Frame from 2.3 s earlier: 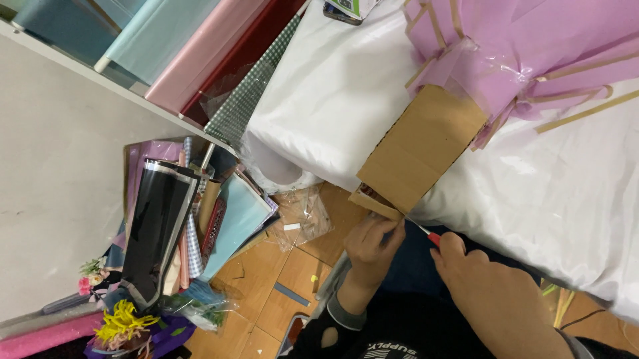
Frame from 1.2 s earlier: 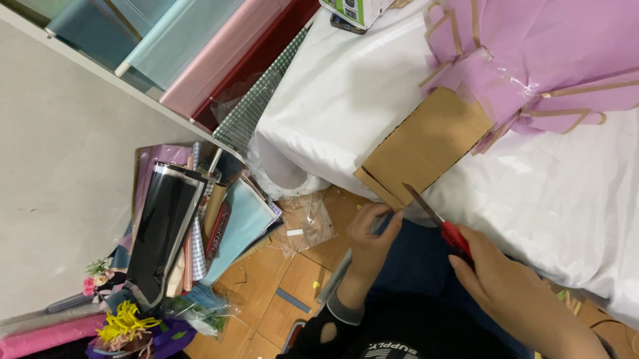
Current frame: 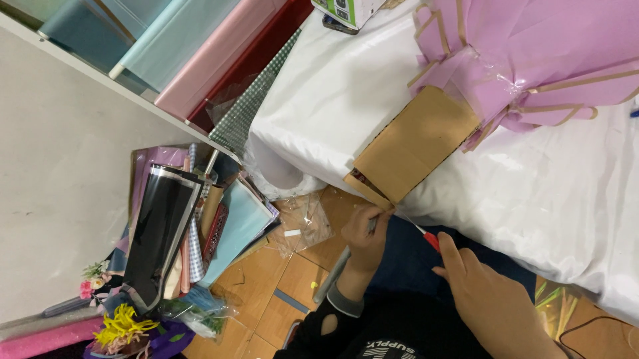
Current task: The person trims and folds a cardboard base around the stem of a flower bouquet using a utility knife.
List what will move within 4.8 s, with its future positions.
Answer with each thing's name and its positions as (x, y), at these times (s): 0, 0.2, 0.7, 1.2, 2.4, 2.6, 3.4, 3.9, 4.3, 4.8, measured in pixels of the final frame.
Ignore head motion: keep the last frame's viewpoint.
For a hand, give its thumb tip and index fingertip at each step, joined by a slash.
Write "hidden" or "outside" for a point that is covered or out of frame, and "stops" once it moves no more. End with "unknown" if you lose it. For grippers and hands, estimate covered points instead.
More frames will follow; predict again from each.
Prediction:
pink-wrapped flower bouquet with cardboard base: (458, 90) (458, 90) (458, 89) (465, 91) (466, 90) (466, 91) (469, 91) stops
red utility knife: (429, 238) (424, 234) (407, 217) (429, 236) (412, 221) (413, 223) (424, 235) (412, 220) (411, 220) (421, 232)
right hand: (437, 270)/(445, 236) (430, 267)/(437, 231) (412, 248)/(421, 213) (434, 271)/(443, 234) (414, 251)/(425, 220) (415, 253)/(425, 219) (426, 268)/(434, 231) (411, 251)/(422, 218) (411, 250)/(423, 218) (421, 262)/(432, 229)

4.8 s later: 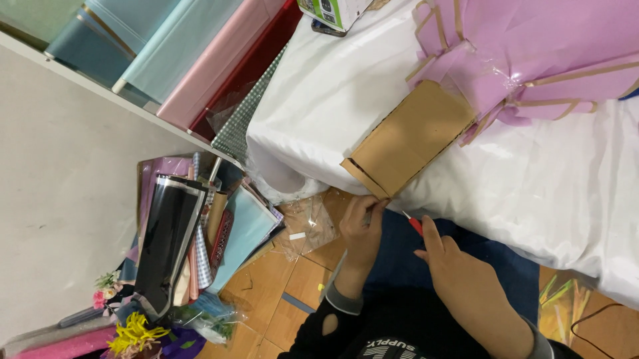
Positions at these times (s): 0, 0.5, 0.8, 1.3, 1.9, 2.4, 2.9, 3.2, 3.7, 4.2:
pink-wrapped flower bouquet with cardboard base: (455, 85) (455, 85) (456, 84) (458, 85) (463, 83) (464, 84) (463, 82) (464, 82) (464, 74) (420, 61)
red utility knife: (415, 224) (408, 216) (416, 225) (408, 214) (408, 215) (416, 224) (408, 215) (413, 216) (456, 237) (490, 190)
left hand: (383, 199)/(381, 204) (383, 200)/(383, 200) (382, 198)/(380, 203) (385, 199)/(385, 202) (382, 201)/(383, 208) (383, 197)/(383, 200) (378, 203)/(379, 209) (380, 198)/(374, 198) (377, 185)/(377, 188) (315, 174)/(312, 179)
right hand: (417, 254)/(426, 220) (410, 245)/(417, 212) (419, 254)/(429, 222) (410, 242)/(420, 211) (411, 241)/(417, 211) (418, 250)/(426, 220) (410, 242)/(415, 209) (416, 243)/(418, 210) (457, 261)/(462, 223) (488, 218)/(491, 179)

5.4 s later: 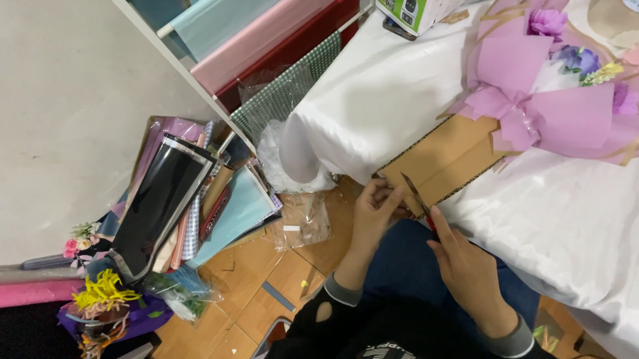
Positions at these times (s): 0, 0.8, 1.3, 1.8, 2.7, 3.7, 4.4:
pink-wrapped flower bouquet with cardboard base: (511, 115) (525, 122) (553, 158) (479, 185) (515, 173) (523, 187) (534, 183)
red utility knife: (427, 214) (515, 236) (581, 295) outside outside outside outside
left hand: (401, 189)/(397, 186) (455, 147)/(433, 138) (507, 246)/(485, 208) (577, 249)/(561, 233) outside/(635, 219) outside outside
right hand: (434, 242)/(435, 213) (484, 236)/(499, 232) (532, 303)/(555, 289) outside outside outside outside

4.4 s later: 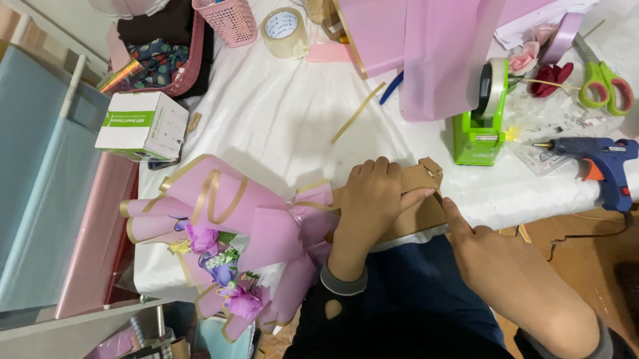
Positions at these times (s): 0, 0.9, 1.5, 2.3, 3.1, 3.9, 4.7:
pink-wrapped flower bouquet with cardboard base: (290, 227) (285, 224) (290, 219) (289, 229) (306, 269) (301, 256) (298, 218)
red utility knife: (444, 207) (448, 222) (439, 205) (456, 219) (477, 258) (462, 244) (455, 234)
left hand: (433, 192)/(390, 185) (419, 174)/(375, 176) (408, 166)/(377, 172) (415, 204)/(396, 159) (458, 225)/(421, 201) (452, 213)/(417, 185) (426, 178)/(395, 164)
right hand: (460, 244)/(451, 202) (474, 271)/(455, 221) (448, 253)/(446, 203) (466, 254)/(461, 213) (484, 289)/(478, 243) (474, 266)/(456, 220) (466, 260)/(451, 216)

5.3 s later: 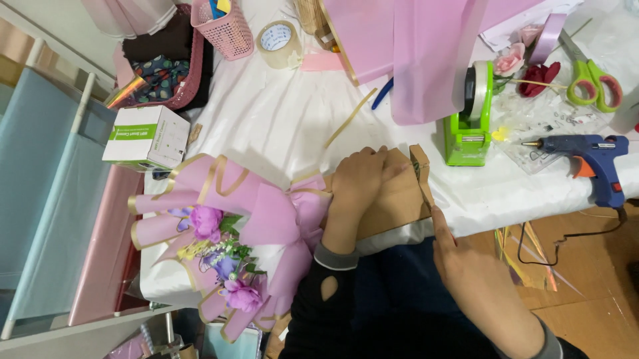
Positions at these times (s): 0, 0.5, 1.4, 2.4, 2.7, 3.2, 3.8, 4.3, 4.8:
pink-wrapped flower bouquet with cardboard base: (295, 214) (292, 202) (291, 199) (289, 189) (289, 191) (289, 190) (290, 192) (287, 190) (290, 186)
red utility knife: (437, 217) (430, 199) (434, 203) (432, 203) (429, 199) (431, 200) (435, 204) (432, 203) (426, 203)
left hand: (405, 166)/(385, 154) (426, 196)/(393, 143) (409, 192)/(403, 179) (395, 169)/(402, 171) (397, 170)/(404, 171) (392, 172)/(403, 172) (394, 172)/(403, 171) (395, 169)/(402, 170) (397, 172)/(406, 174)
right hand: (440, 247)/(439, 208) (431, 234)/(434, 193) (442, 240)/(439, 201) (440, 234)/(438, 200) (433, 234)/(435, 197) (434, 229)/(431, 194) (433, 231)/(429, 190) (426, 224)/(424, 186) (426, 233)/(429, 193)

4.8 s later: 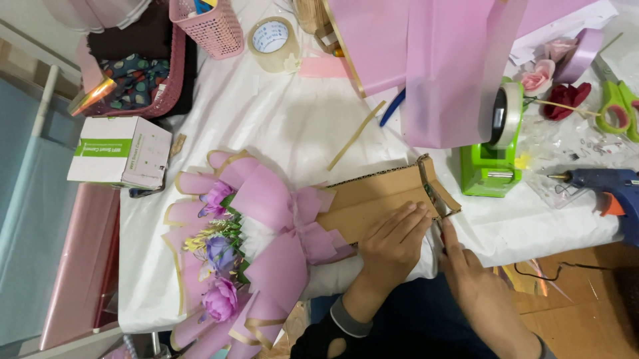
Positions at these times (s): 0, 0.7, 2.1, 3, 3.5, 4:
pink-wrapped flower bouquet with cardboard base: (295, 227) (260, 232) (224, 266) (229, 267) (221, 278) (201, 310)
red utility knife: (442, 237) (512, 270) (350, 214) stops
narrow cardboard strip: (439, 185) (455, 193) (379, 158) stops
left hand: (421, 217)/(430, 218) (379, 284)/(386, 287) (313, 355)/(267, 347) (306, 350)/(280, 348) outside outside
right hand: (440, 268)/(444, 223) (498, 286)/(507, 226) (357, 277)/(341, 241) (337, 317)/(320, 306) (331, 320)/(316, 309) (311, 344)/(293, 341)

